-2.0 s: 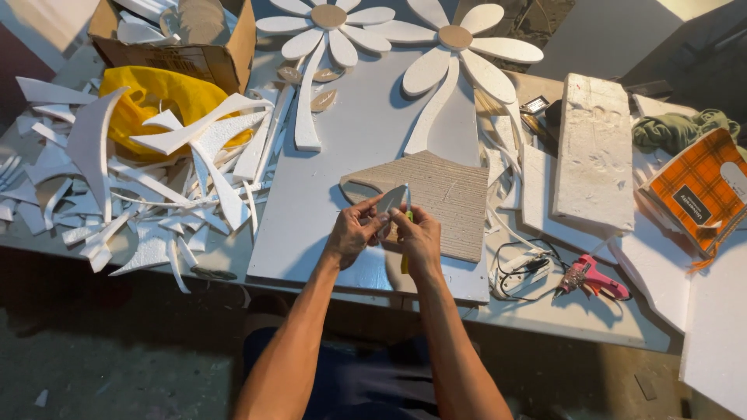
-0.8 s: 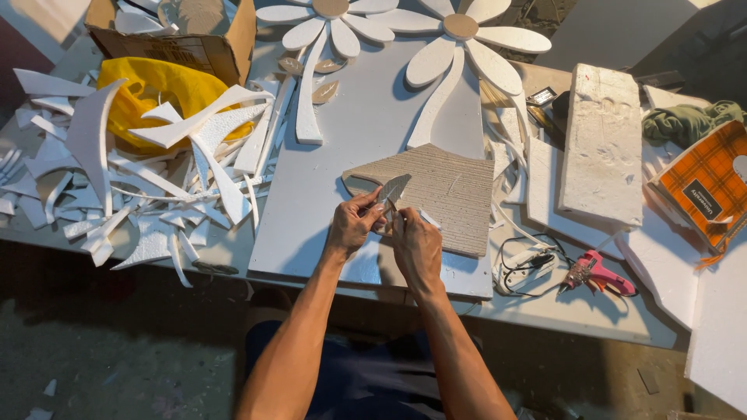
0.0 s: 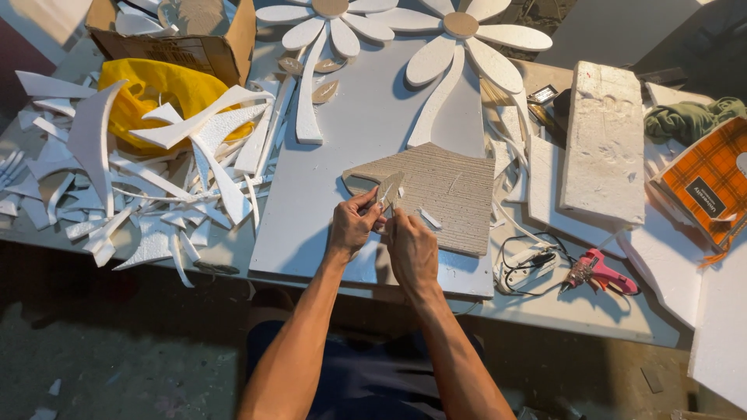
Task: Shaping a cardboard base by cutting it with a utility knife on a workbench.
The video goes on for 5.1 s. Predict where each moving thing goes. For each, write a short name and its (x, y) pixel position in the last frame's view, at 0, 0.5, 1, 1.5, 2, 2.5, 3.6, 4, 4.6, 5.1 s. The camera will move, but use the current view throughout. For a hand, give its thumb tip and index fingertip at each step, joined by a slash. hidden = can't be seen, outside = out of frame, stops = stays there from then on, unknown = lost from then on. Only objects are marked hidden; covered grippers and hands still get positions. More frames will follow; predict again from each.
yellow-green utility knife: (393, 213) (392, 213) (394, 214) (420, 202) (409, 228) (407, 213) (384, 235) (384, 236) (378, 239) (376, 242)
small cardboard-faced foam leaf: (389, 190) (388, 190) (387, 190) (392, 197) (376, 200) (383, 195) stops
left hand: (383, 205)/(380, 187) (382, 204)/(379, 185) (381, 203)/(378, 184) (378, 205)/(381, 192) (371, 195)/(362, 188) (372, 194)/(367, 192) stops
right hand: (392, 223)/(393, 223) (389, 235)/(389, 229) (391, 237)/(389, 233) (415, 203)/(414, 200) (391, 214)/(393, 216) (404, 214)/(400, 214) (384, 211)/(376, 221) (384, 213)/(375, 223) (376, 216)/(376, 222) (375, 215)/(377, 223)

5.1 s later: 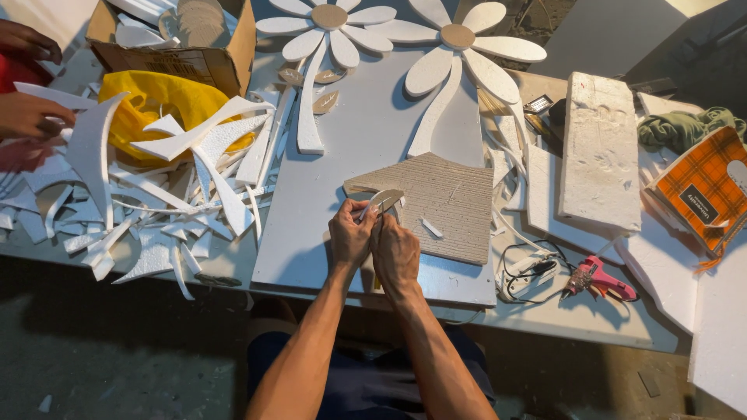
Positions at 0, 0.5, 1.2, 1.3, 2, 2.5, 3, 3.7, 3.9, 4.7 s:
yellow-green utility knife: (378, 251) (378, 252) (389, 241) (390, 240) (401, 229) (415, 227) (386, 232) (384, 232) (385, 232) (393, 232)
left hand: (374, 206)/(367, 207) (374, 206)/(367, 207) (373, 206)/(368, 204) (371, 204)/(366, 204) (381, 212)/(377, 204) (374, 208)/(361, 197) (373, 211)/(365, 192) stops
right hand: (377, 224)/(378, 233) (377, 221)/(379, 234) (396, 211)/(396, 197) (382, 221)/(381, 207) (375, 228)/(377, 233) (413, 238)/(411, 218) (383, 240)/(382, 253) (384, 243)/(381, 253) (386, 238)/(383, 250) (392, 240)/(390, 249)

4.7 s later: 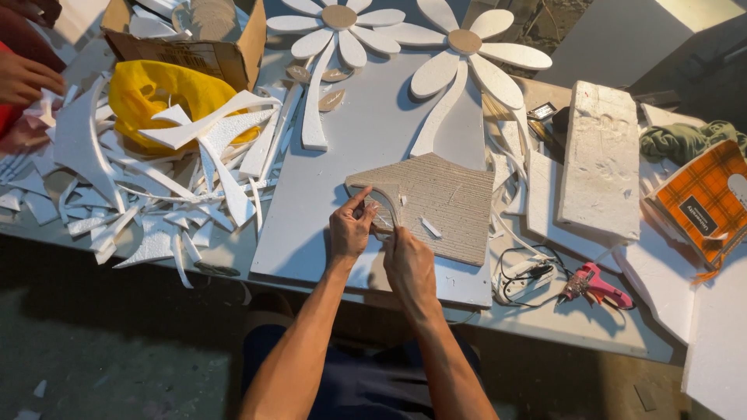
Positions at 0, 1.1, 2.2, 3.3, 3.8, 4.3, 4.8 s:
yellow-green utility knife: (394, 229) (382, 228) (411, 210) (392, 222) (391, 221) (390, 220) (396, 217)
right hand: (393, 237)/(391, 246) (381, 243)/(382, 247) (400, 218)/(402, 217) (393, 224)/(390, 227) (391, 224)/(389, 226) (391, 226)/(388, 228) (393, 226)/(393, 227)

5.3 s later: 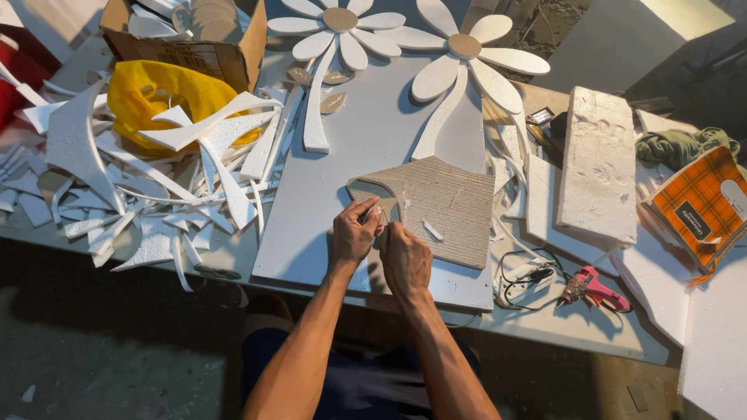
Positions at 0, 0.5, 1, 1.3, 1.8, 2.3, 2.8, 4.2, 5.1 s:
yellow-green utility knife: (385, 222) (382, 229) (385, 225) (403, 213) (428, 230) (400, 265) (419, 225) (392, 223) (390, 222)
small cardboard-faced foam leaf: (378, 219) (377, 216) (377, 217) (376, 217) (384, 214) (386, 201) (390, 213) stops
right hand: (382, 232)/(388, 239) (381, 235)/(385, 243) (385, 231)/(389, 240) (402, 221)/(402, 224) (417, 204)/(416, 216) (386, 224)/(389, 224) (398, 216)/(402, 208) (390, 227)/(389, 237) (391, 227)/(390, 239)

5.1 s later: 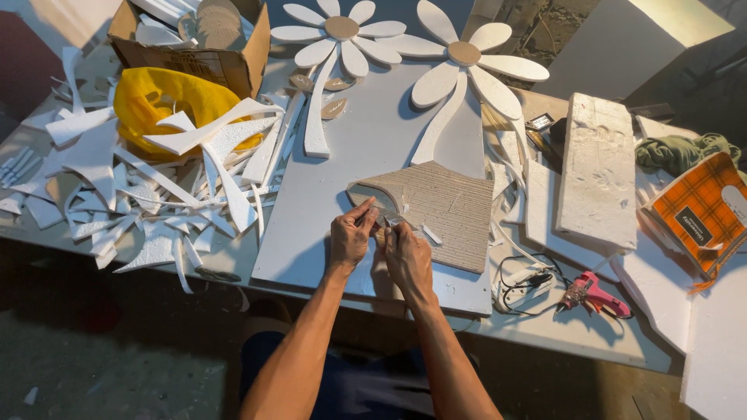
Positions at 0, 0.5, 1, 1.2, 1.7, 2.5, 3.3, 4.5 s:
yellow-green utility knife: (389, 225) (388, 225) (390, 230) (407, 224) (386, 232) (384, 235) (388, 237) (412, 231)
right hand: (390, 230)/(388, 242) (386, 231)/(388, 240) (388, 235)/(385, 249) (406, 235)/(400, 235) (386, 241)/(391, 245) (385, 246)/(387, 247) (395, 245)/(395, 248) (397, 229)/(396, 241)

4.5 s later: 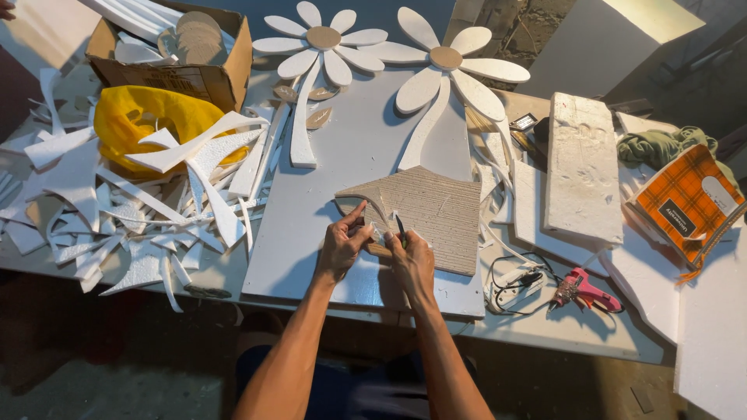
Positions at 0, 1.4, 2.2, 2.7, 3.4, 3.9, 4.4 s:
yellow-green utility knife: (403, 237) (437, 248) (449, 256) (465, 273) (448, 268) (443, 270) (475, 253)
small cardboard-faced foam leaf: (377, 222) (373, 229) (425, 210) (446, 215) (444, 209) (442, 209) (465, 186)
ribbed brown cardboard sheet: (425, 212) (425, 212) (430, 204) (414, 224) (420, 220) (423, 223) (429, 191)
left hand: (370, 230)/(366, 205) (367, 224)/(371, 214) (376, 189)/(385, 166) (363, 200)/(371, 198) (400, 248)/(405, 243) (401, 227)/(386, 189) (401, 183)/(394, 170)
right hand: (388, 236)/(387, 247) (419, 245)/(422, 229) (438, 220)/(436, 226) (461, 230)/(456, 236) (459, 227)/(453, 230) (457, 228)/(457, 230) (482, 206)/(482, 205)

